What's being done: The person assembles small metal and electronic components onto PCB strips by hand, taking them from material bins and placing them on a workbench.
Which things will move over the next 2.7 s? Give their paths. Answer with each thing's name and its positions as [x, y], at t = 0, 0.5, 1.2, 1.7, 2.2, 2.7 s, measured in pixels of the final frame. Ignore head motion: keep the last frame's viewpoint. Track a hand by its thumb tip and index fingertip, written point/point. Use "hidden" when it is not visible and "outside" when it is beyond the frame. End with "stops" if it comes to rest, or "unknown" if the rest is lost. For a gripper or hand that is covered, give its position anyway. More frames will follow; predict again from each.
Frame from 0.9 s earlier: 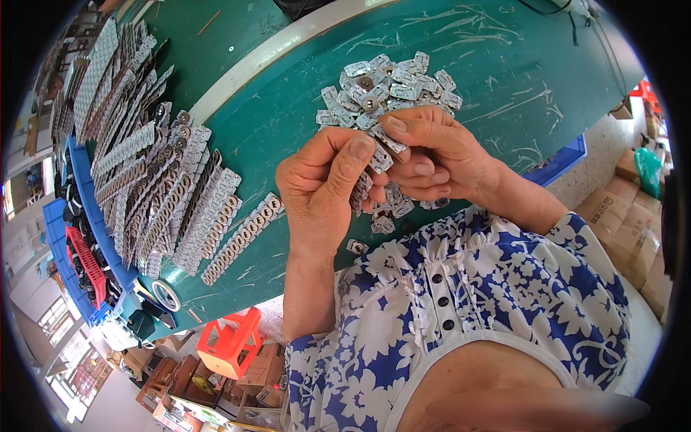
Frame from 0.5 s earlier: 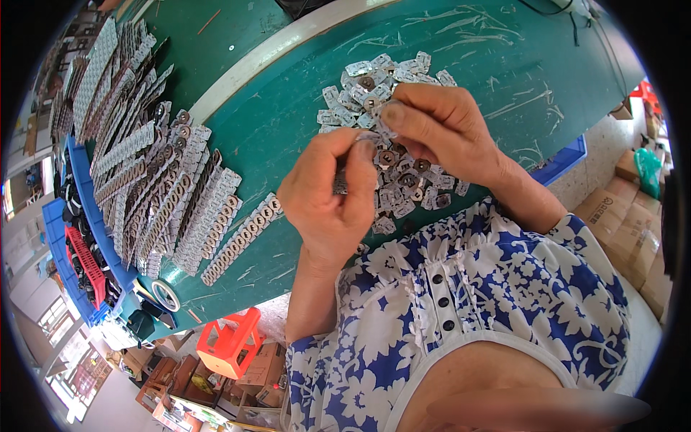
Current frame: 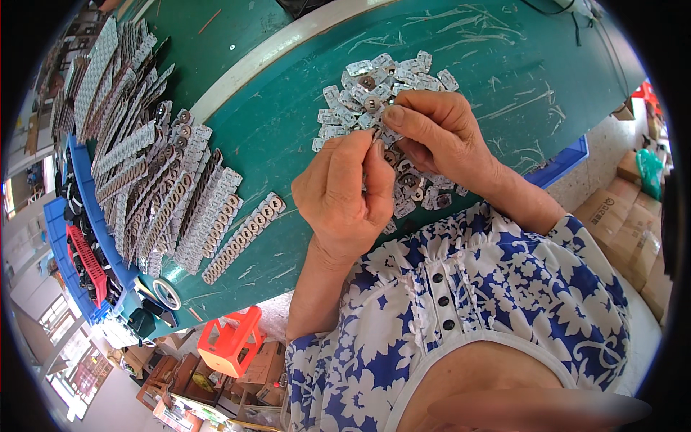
silver PCB strip: [367, 162] [365, 159] [378, 209] [367, 184] [367, 176] [366, 157]
small LED circuit board: [387, 130] [390, 127] [406, 120] [387, 128] [382, 135] [381, 132]
left hand: [371, 147]/[370, 133] [371, 139]/[373, 131] [376, 182]/[379, 144] [374, 170]/[351, 126] [362, 167]/[353, 139] [357, 152]/[354, 135]
right hand: [389, 118]/[406, 149] [396, 124]/[417, 123] [405, 102]/[424, 138] [391, 116]/[409, 142] [386, 120]/[401, 146] [381, 126]/[406, 143]

